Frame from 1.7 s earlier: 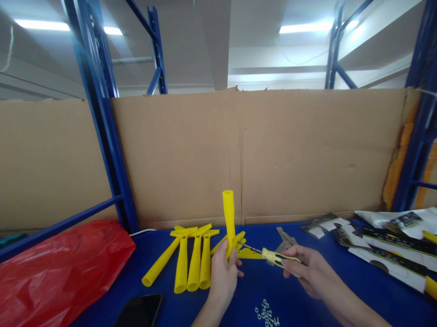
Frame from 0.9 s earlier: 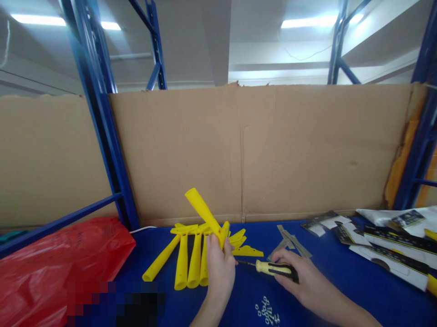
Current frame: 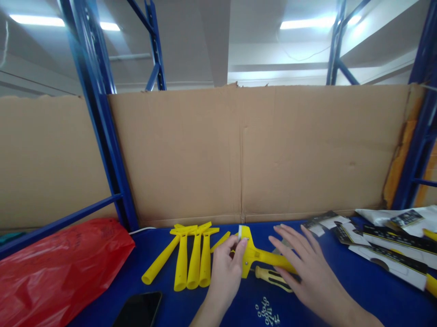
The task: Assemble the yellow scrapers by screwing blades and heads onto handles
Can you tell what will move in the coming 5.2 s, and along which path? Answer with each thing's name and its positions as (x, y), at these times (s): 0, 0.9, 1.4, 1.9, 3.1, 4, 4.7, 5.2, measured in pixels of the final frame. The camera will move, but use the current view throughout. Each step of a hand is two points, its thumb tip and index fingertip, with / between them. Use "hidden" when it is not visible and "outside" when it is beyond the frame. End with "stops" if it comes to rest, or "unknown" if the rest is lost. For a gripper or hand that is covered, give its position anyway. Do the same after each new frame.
assembled yellow scraper: (266, 258) (320, 244) (341, 263) stops
yellow scraper handle: (206, 255) (204, 239) (214, 232) (226, 230) (236, 278) (252, 285) (266, 291) (266, 293)
flat metal blade: (292, 241) (292, 241) (292, 241) (289, 243) hidden hidden (259, 246) (260, 249)
left hand: (247, 237)/(245, 254) (206, 255)/(209, 243) (210, 248)/(211, 230) (225, 238)/(224, 233) (242, 234)/(241, 250) (253, 248)/(251, 244) (264, 246)/(265, 252) (257, 240)/(258, 252)
right hand: (282, 258)/(268, 239) (334, 252)/(321, 241) (311, 240)/(308, 234) (305, 250)/(294, 244) (287, 237)/(293, 254) (282, 242)/(284, 250) (268, 248)/(274, 261) (266, 252)/(269, 260)

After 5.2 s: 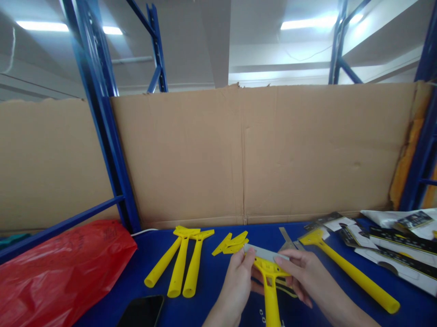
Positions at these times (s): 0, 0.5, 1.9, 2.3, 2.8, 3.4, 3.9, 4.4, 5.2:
yellow scraper handle: (271, 298) (277, 297) (285, 280) (284, 280) (284, 280) (281, 282) stops
flat metal blade: (266, 254) (268, 255) (262, 233) (261, 234) (261, 235) (261, 237) stops
yellow scraper head plate: hidden hidden (253, 254) (240, 254) (231, 236) (249, 234) (258, 247) (257, 247) (261, 244)
left hand: (261, 242)/(261, 254) (263, 250)/(263, 255) (244, 261)/(253, 254) (232, 261)/(238, 255) (220, 245)/(229, 236) (242, 234)/(243, 235) (250, 241)/(251, 246) (250, 245)/(250, 242) (261, 261)/(261, 262)
right hand: (270, 254)/(273, 263) (275, 253)/(276, 258) (269, 260)/(273, 264) (269, 260)/(271, 265) (268, 261)/(272, 267) (265, 270)/(269, 277) (264, 277)/(270, 282) (263, 276)/(273, 284) (265, 270)/(269, 278)

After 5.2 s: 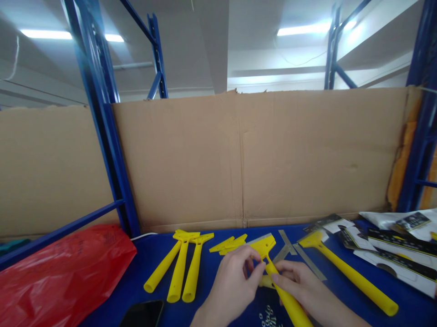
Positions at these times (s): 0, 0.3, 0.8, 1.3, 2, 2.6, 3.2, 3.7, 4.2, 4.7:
yellow scraper handle: (280, 286) (280, 286) (280, 286) (279, 287) (280, 286) (292, 277) (236, 213) (229, 220) (232, 218) (233, 221)
flat metal blade: (257, 240) (256, 241) (256, 241) (256, 241) (257, 240) (253, 243) (250, 246) (250, 245) (254, 249) (257, 243)
yellow scraper head plate: (260, 247) (258, 249) (258, 249) (258, 249) (258, 248) (261, 246) (247, 241) (246, 242) (251, 244) (252, 243)
left hand: (261, 264)/(260, 266) (258, 309)/(266, 310) (261, 313)/(260, 310) (246, 251)/(248, 256) (249, 257)/(249, 244) (243, 255)/(253, 251) (244, 244)/(242, 246) (248, 248)/(244, 246) (256, 253)/(247, 250) (258, 253)/(249, 255)
right hand: (264, 273)/(269, 281) (265, 275)/(270, 282) (265, 274)/(269, 281) (264, 276)/(271, 283) (266, 272)/(269, 279) (280, 253)/(273, 275) (271, 304)/(265, 300) (282, 322)/(271, 321) (264, 274)/(264, 284) (252, 252)/(253, 257)

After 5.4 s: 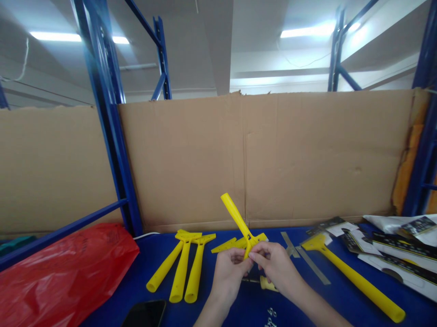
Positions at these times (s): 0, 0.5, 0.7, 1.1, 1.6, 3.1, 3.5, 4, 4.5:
yellow scraper handle: (239, 220) (240, 220) (240, 220) (242, 220) (236, 219) (237, 221) (234, 222) (234, 224) (220, 227)
flat metal blade: hidden hidden hidden hidden hidden (259, 259) (259, 256) (257, 265) (247, 245)
yellow scraper head plate: (254, 244) (255, 244) (256, 244) (257, 244) (256, 242) (258, 245) (256, 244) (257, 246) (242, 243)
left hand: (262, 257)/(253, 258) (263, 258)/(256, 257) (264, 262)/(256, 256) (265, 260)/(257, 256) (263, 256)/(255, 253) (264, 259)/(255, 260) (264, 255)/(255, 259) (265, 259)/(256, 264) (250, 251)/(244, 252)
right hand: (252, 254)/(250, 261) (253, 253)/(257, 258) (253, 253)/(257, 259) (252, 254)/(257, 262) (251, 252)/(255, 260) (253, 251)/(263, 260) (253, 252)/(261, 261) (255, 255)/(261, 264) (286, 297)/(275, 280)

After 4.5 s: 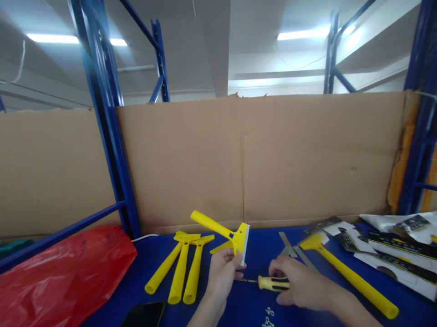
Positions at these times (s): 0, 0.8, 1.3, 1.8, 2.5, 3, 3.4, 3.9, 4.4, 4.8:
yellow and black screwdriver: (270, 283) (273, 243) (271, 252) (271, 252) (269, 251) (268, 249) (270, 253) stops
yellow scraper handle: (218, 228) (224, 224) (225, 223) (226, 223) (228, 222) (226, 223) (228, 222) (226, 222) stops
left hand: (248, 251)/(242, 253) (245, 255)/(241, 255) (246, 255)/(242, 256) (241, 259)/(241, 257) stops
right hand: (283, 297)/(273, 280) (279, 242)/(278, 241) (276, 250)/(274, 253) (277, 251)/(273, 253) (280, 249)/(277, 246) (281, 249)/(274, 231) (277, 239)/(274, 235) (278, 236)/(276, 232) (277, 243)/(273, 233) (282, 254)/(275, 231)

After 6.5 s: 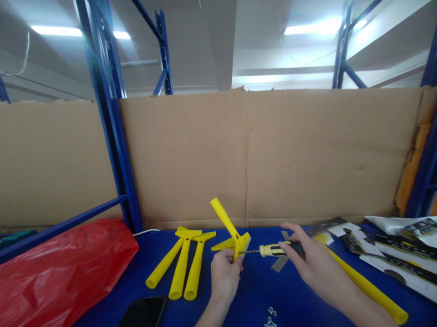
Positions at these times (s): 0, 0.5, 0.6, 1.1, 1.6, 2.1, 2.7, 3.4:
yellow and black screwdriver: (272, 250) (271, 250) (271, 250) (270, 250) (271, 257) (270, 248) (268, 259) (264, 247)
right hand: (283, 240)/(277, 227) (284, 247)/(276, 230) (282, 244)/(277, 232) (283, 250)/(276, 232) (278, 243)/(274, 248) (284, 251)/(275, 239) (274, 248)/(270, 245) (273, 251)/(273, 232)

